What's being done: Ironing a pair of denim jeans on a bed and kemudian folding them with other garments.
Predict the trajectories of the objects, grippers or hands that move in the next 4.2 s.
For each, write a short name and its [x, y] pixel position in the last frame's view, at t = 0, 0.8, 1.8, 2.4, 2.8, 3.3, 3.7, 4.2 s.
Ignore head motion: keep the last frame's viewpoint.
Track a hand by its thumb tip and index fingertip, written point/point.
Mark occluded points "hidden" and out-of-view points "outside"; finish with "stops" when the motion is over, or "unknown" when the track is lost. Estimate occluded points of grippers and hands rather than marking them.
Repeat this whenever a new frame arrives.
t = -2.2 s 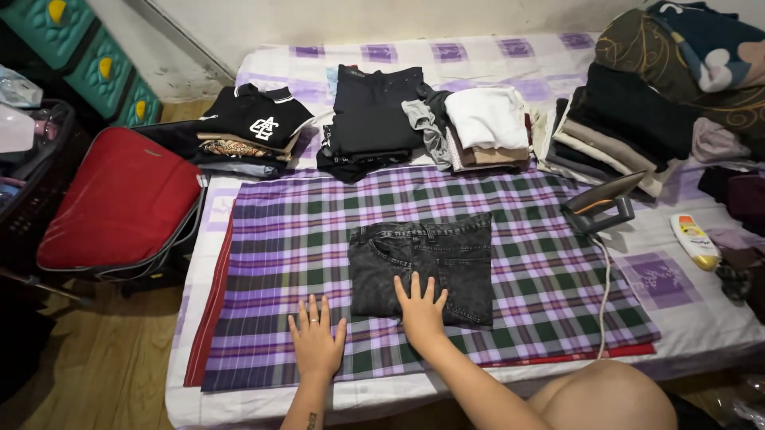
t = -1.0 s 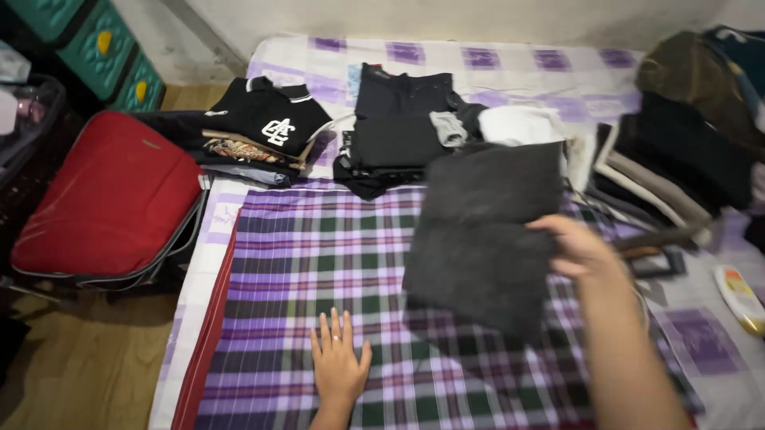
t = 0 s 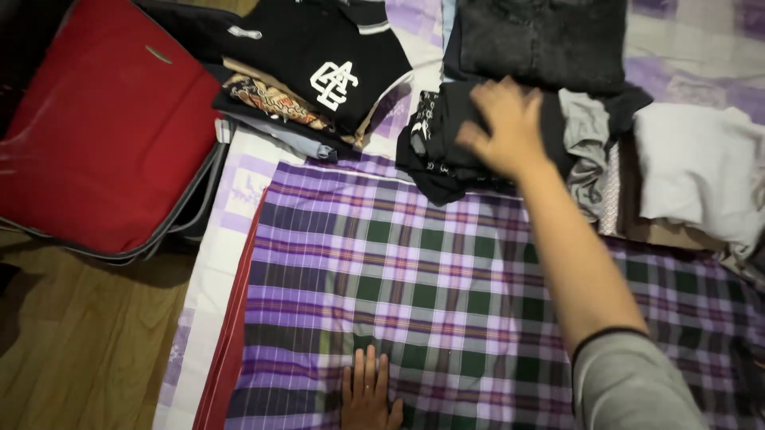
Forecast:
black cargo trousers: [496, 129] [542, 143] [472, 371] [383, 358] [410, 405] outside [472, 385] [484, 420]
left hand: [400, 396]/[381, 356] [396, 390]/[378, 351] [417, 416]/[384, 379] [277, 397]/[233, 378] [316, 421]/[288, 396] outside [362, 425]/[323, 390] [307, 418]/[284, 414]
right hand: [465, 132]/[481, 94] [661, 89]/[649, 98] outside/[579, 416] outside/[661, 421] outside outside outside/[694, 426] outside

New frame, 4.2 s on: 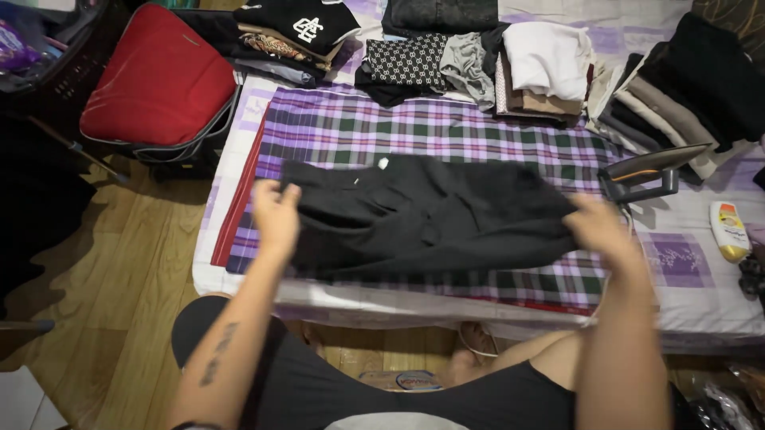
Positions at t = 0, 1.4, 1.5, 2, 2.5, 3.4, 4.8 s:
black cargo trousers: [424, 220] [389, 188] [386, 188] [364, 205] [364, 168] [402, 203] [403, 247]
left hand: [296, 188]/[281, 186] [252, 174]/[235, 169] [241, 170]/[225, 171] [272, 247]/[261, 245] [244, 85]/[275, 81] [409, 248]/[425, 248] [166, 267]/[185, 253]
right hand: [571, 221]/[566, 206] [583, 158]/[577, 145] [606, 140]/[607, 128] [471, 250]/[474, 254] [433, 188]/[424, 182] [463, 237]/[455, 242] [658, 286]/[666, 284]

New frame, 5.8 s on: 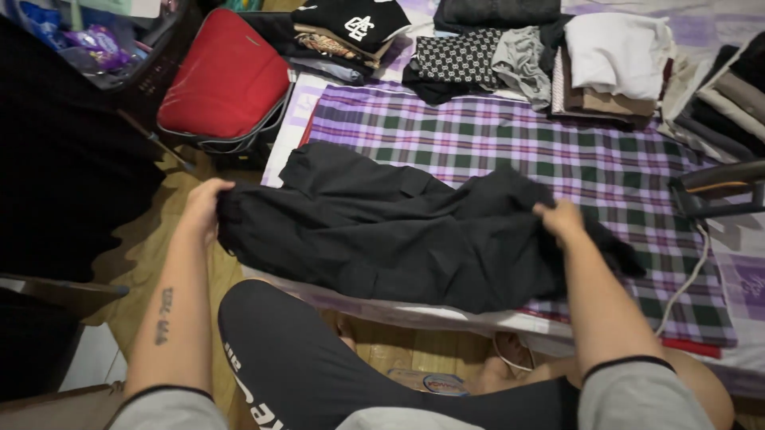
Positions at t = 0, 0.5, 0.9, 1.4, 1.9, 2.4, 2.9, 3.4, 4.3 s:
black cargo trousers: [406, 233] [448, 122] [442, 229] [451, 227] [451, 219] [438, 224] [432, 227] [422, 219] [445, 234]
left hand: [225, 178]/[224, 182] [156, 138]/[143, 140] [273, 231]/[269, 231] [337, 186]/[310, 173] [336, 171]/[326, 169] [242, 195]/[247, 200] [270, 207]/[271, 205] [233, 182]/[242, 180] [267, 198]/[255, 205]
right hand: [536, 207]/[553, 204] [730, 170]/[741, 161] [663, 289]/[679, 282] [663, 250]/[685, 254] [641, 227]/[659, 229] [684, 282]/[697, 272] [632, 223]/[651, 233] [566, 284]/[572, 282] [714, 252]/[704, 273]

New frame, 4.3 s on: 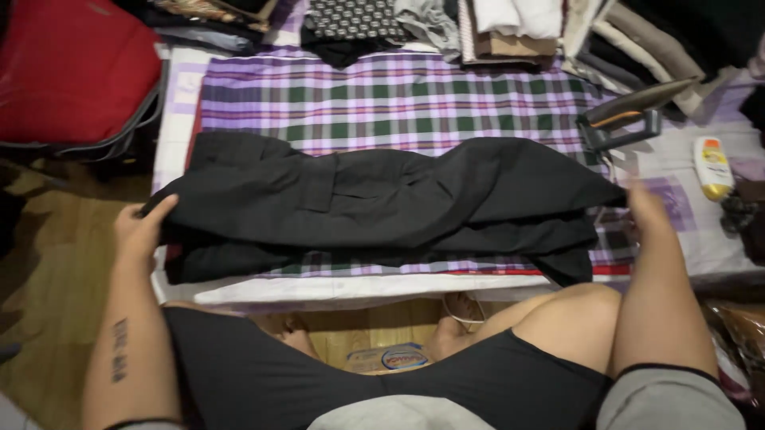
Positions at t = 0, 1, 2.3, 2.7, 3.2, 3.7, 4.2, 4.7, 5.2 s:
black cargo trousers: [382, 205] [381, 195] [373, 226] [384, 221] [395, 221] [384, 156] [389, 197] [389, 226] [375, 131]
left hand: [169, 199]/[158, 209] [106, 201]/[115, 198] [148, 233]/[139, 239] [177, 237]/[174, 261] [161, 203]/[155, 186] [133, 201]/[135, 193] [184, 225]/[164, 233] [56, 183]/[35, 169] outside
right hand: [626, 181]/[620, 201] [652, 193]/[650, 193] [633, 219]/[626, 235] [676, 211]/[683, 211] unknown

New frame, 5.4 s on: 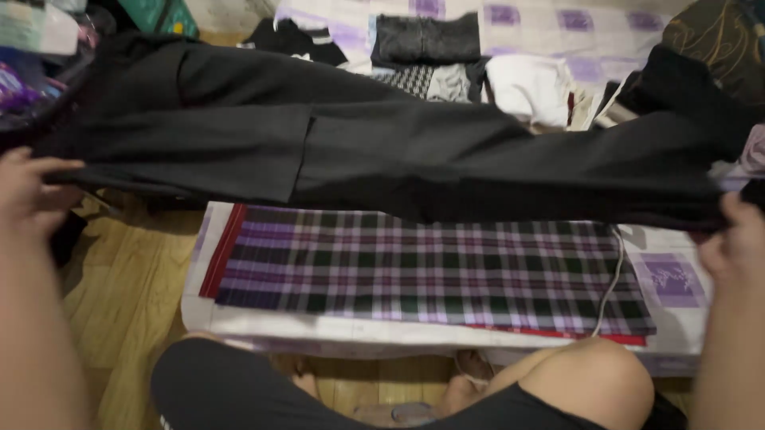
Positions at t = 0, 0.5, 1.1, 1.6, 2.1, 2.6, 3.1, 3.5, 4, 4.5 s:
black cargo trousers: [388, 149] [393, 228] [387, 225] [383, 222] [371, 235] [376, 236] [367, 235] [361, 234] [367, 237] [361, 237]
left hand: [66, 170]/[36, 148] [199, 246]/[164, 237] [340, 287]/[340, 261] [305, 238]/[306, 235] [320, 290]/[322, 279] [402, 222]/[403, 209] [401, 199]/[396, 200] [402, 192]/[398, 191] [535, 320]/[529, 320] [474, 304]/[482, 318]
right hand: [722, 195]/[707, 184] [644, 249]/[645, 255] [631, 201]/[632, 213] [620, 235]/[614, 242] [611, 256]/[595, 278] [654, 236]/[648, 235] [614, 277]/[606, 287] [568, 251]/[580, 259] [624, 258]/[605, 260] [599, 280]/[588, 287]

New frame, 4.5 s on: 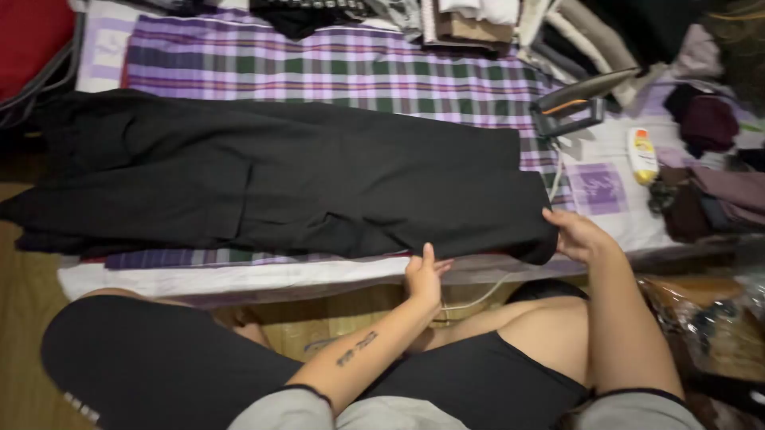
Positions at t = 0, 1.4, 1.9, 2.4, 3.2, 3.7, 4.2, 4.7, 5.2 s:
black cargo trousers: [299, 179] [357, 178] [300, 173] [305, 171] [305, 155] [300, 152] [296, 144] [311, 155] [316, 152]
left hand: [427, 245]/[436, 258] [88, 139]/[65, 147] [26, 116]/[16, 129] [136, 92]/[112, 72] [250, 118]/[231, 90] [201, 139]/[177, 149] [105, 174]/[104, 190] [88, 172]/[96, 188] [133, 121]/[114, 125]
right hand: [549, 212]/[537, 219] [550, 161]/[548, 168] [533, 141]/[541, 149] [479, 150]/[481, 141] [451, 146]/[464, 118] [543, 177]/[548, 192] [534, 173]/[530, 173] [552, 173]/[541, 178] [542, 138]/[564, 126]

